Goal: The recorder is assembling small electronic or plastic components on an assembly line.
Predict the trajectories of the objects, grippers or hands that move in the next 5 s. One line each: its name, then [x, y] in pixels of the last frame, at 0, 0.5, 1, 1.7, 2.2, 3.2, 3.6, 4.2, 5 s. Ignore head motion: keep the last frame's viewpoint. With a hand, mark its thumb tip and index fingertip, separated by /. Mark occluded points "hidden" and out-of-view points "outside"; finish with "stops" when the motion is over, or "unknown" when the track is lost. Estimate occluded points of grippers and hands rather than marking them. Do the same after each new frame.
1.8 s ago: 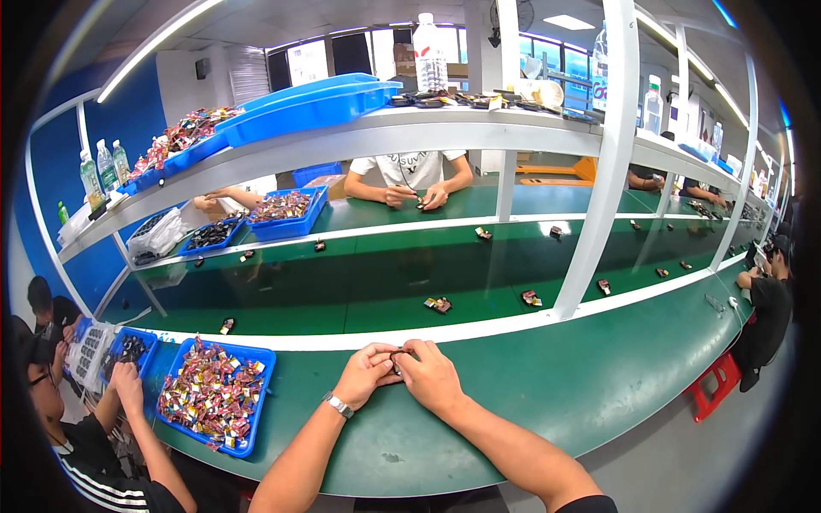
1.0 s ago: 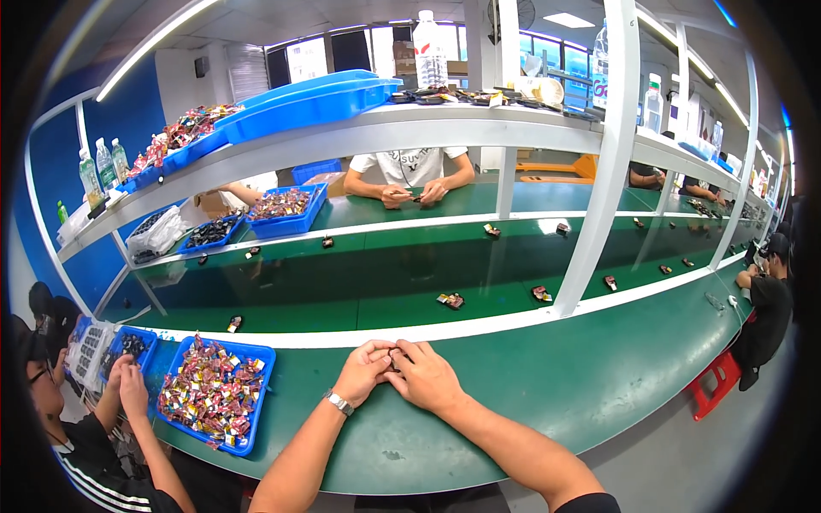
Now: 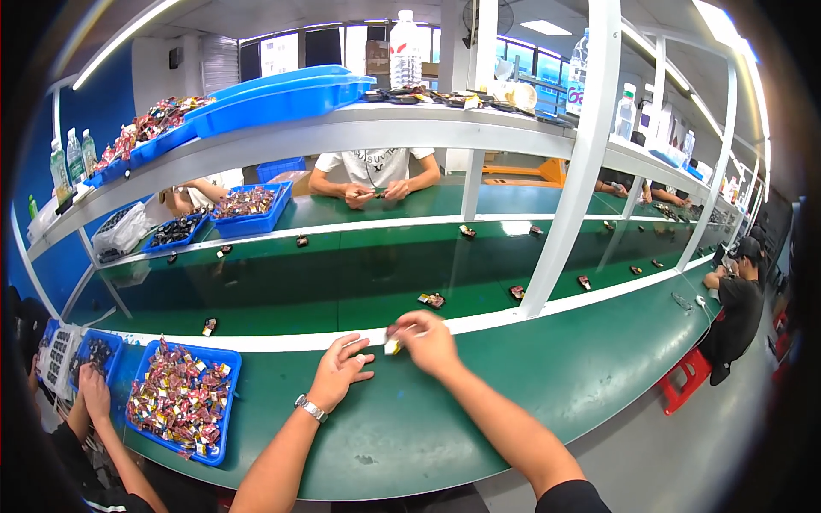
black casing with red circuit board and battery: [395, 341] [478, 295] stops
black casing with red circuit board and battery: [517, 294] hidden hidden [383, 368] [399, 339] [384, 354] [370, 360] [374, 358] [389, 359]
left hand: [361, 356]/[360, 339] [364, 362]/[368, 351] [372, 361]/[378, 352] [385, 370]/[394, 354] [375, 366]/[379, 344] [377, 359]/[387, 346] [377, 362]/[385, 346] [370, 358]/[381, 350] [372, 361]/[380, 357]
right hand: [399, 333]/[399, 324] [510, 282]/[517, 274] [517, 275]/[519, 273] [389, 379]/[396, 347] [397, 347]/[403, 325] [396, 363]/[401, 337] [389, 367]/[388, 348] stops

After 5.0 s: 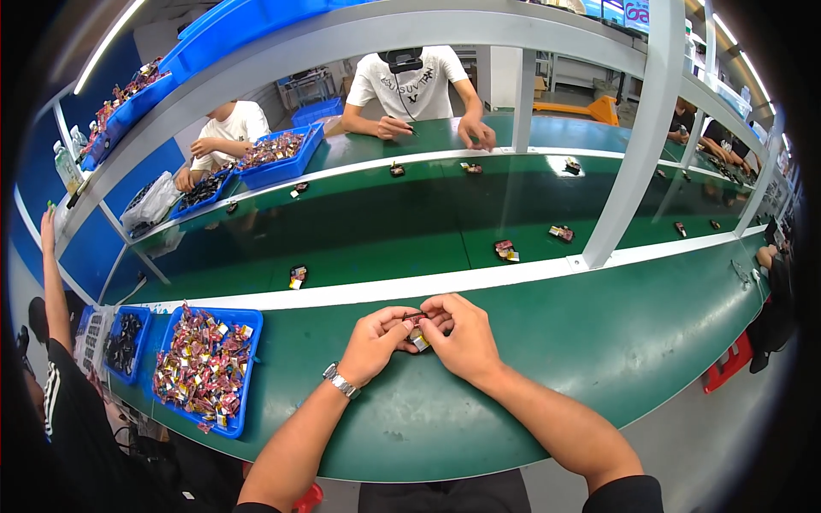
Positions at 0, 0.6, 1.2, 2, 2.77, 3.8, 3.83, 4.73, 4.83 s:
black casing with red circuit board and battery: [562, 233] [562, 233] [510, 264] [406, 319] [407, 313] [406, 318] stops
black casing with red circuit board and battery: [418, 331] [422, 337] [570, 260] stops
left hand: [408, 321]/[418, 315] [409, 330]/[416, 314] [407, 325]/[414, 304] [391, 307]/[404, 301] [400, 322]/[407, 298] [396, 319]/[405, 305] [396, 319]/[405, 304] [389, 317]/[396, 302] [391, 317]/[397, 303]
right hand: [425, 322]/[427, 311] [422, 324]/[423, 313] [561, 226]/[561, 222] [419, 328]/[396, 295] [413, 325]/[410, 319] [407, 328]/[405, 321] [407, 328]/[404, 320] [407, 328]/[398, 316] [406, 327]/[399, 316]

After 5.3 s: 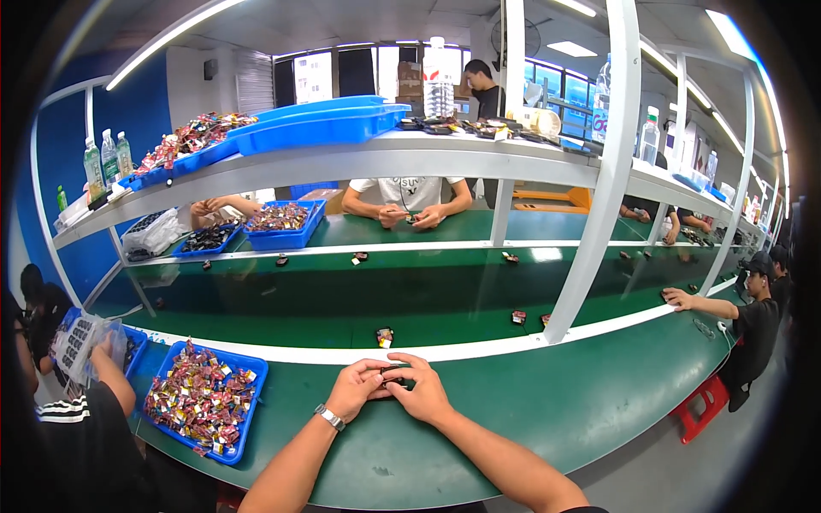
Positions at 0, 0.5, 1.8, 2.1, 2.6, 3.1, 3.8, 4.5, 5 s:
black casing with red circuit board and battery: [393, 377] [388, 374] [380, 374] [439, 344] [490, 337] stops
black casing with red circuit board and battery: [385, 337] [385, 337] [385, 337] [385, 337] [378, 348] [383, 423] [404, 426] [361, 400] [364, 398]
left hand: [381, 375]/[387, 366] [382, 371]/[388, 361] [375, 370]/[381, 360] [374, 368]/[378, 356] [369, 358]/[365, 374] [365, 360]/[354, 377] [360, 352]/[352, 368] [377, 359]/[388, 363] [374, 364]/[383, 346]
right hand: [389, 384]/[385, 376] [396, 376]/[393, 369] [383, 384]/[384, 367] [438, 341]/[439, 332] [422, 336]/[441, 324] [411, 366]/[427, 345] [404, 371]/[412, 343] [385, 382]/[381, 353] [394, 373]/[397, 366]

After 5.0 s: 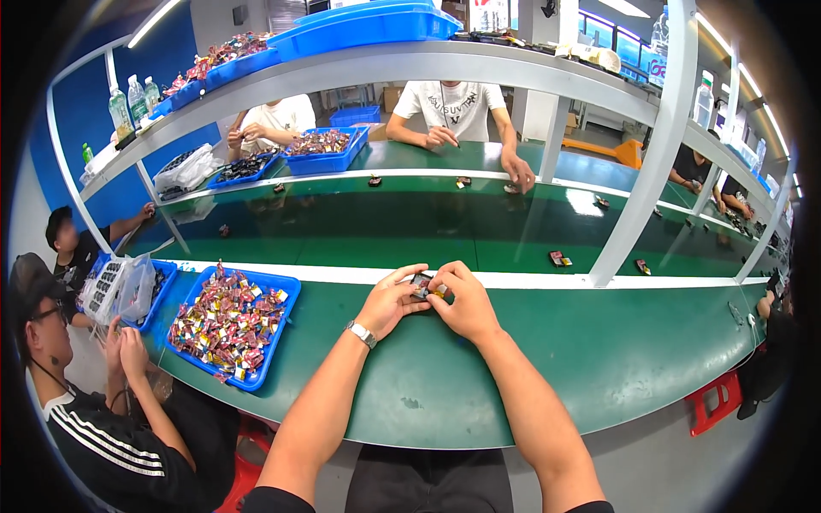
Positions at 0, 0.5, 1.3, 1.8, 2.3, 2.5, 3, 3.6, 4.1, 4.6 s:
left hand: [413, 285]/[424, 268] [418, 289]/[427, 274] [425, 297]/[430, 280] [418, 289]/[428, 279] stops

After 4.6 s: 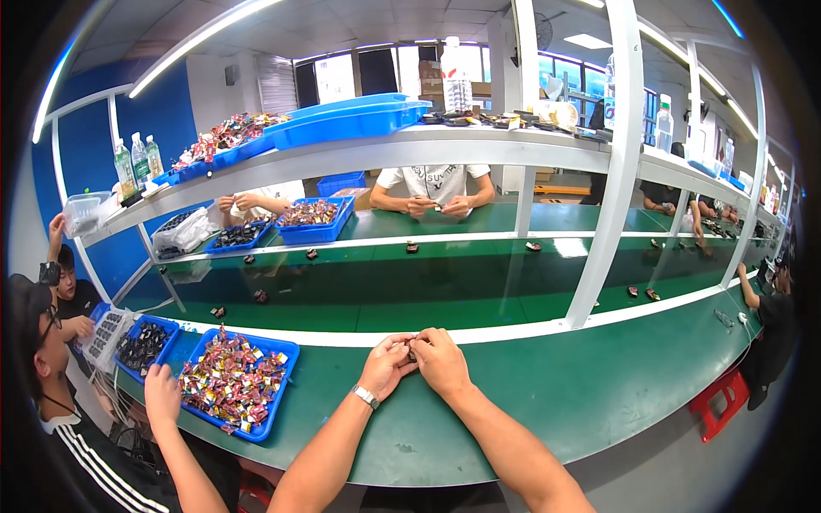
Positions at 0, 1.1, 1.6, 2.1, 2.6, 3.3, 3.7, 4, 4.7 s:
black casing with red circuit board and battery: [410, 350] [414, 351] [461, 313] [499, 313] stops
left hand: [407, 345]/[411, 337] [410, 350]/[413, 337] [395, 340]/[398, 336] [394, 341]/[397, 338] [391, 347]/[395, 345] [391, 354]/[395, 353] [397, 353]/[402, 351] [395, 355]/[399, 353] [396, 348]/[401, 347]
right hand: [417, 350]/[416, 347] [421, 346]/[422, 339] [465, 307]/[472, 305] outside outside outside outside outside outside

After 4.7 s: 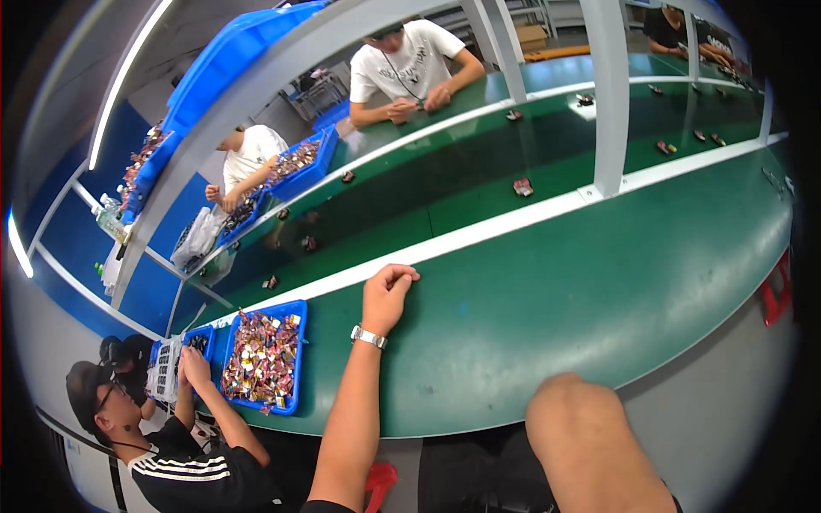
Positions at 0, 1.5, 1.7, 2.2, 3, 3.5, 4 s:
black casing with red circuit board: [309, 242] [323, 245] [317, 250] [317, 248] [425, 295] [431, 287] [433, 293]
left hand: [406, 277]/[413, 273] [340, 254]/[328, 251] [329, 250]/[310, 257] [330, 246]/[318, 249] [429, 300]/[426, 272] [418, 292]/[419, 270] [423, 295]/[428, 272]
right hand: outside outside outside outside [433, 297]/[421, 285] [435, 288]/[440, 286] [434, 297]/[429, 288]

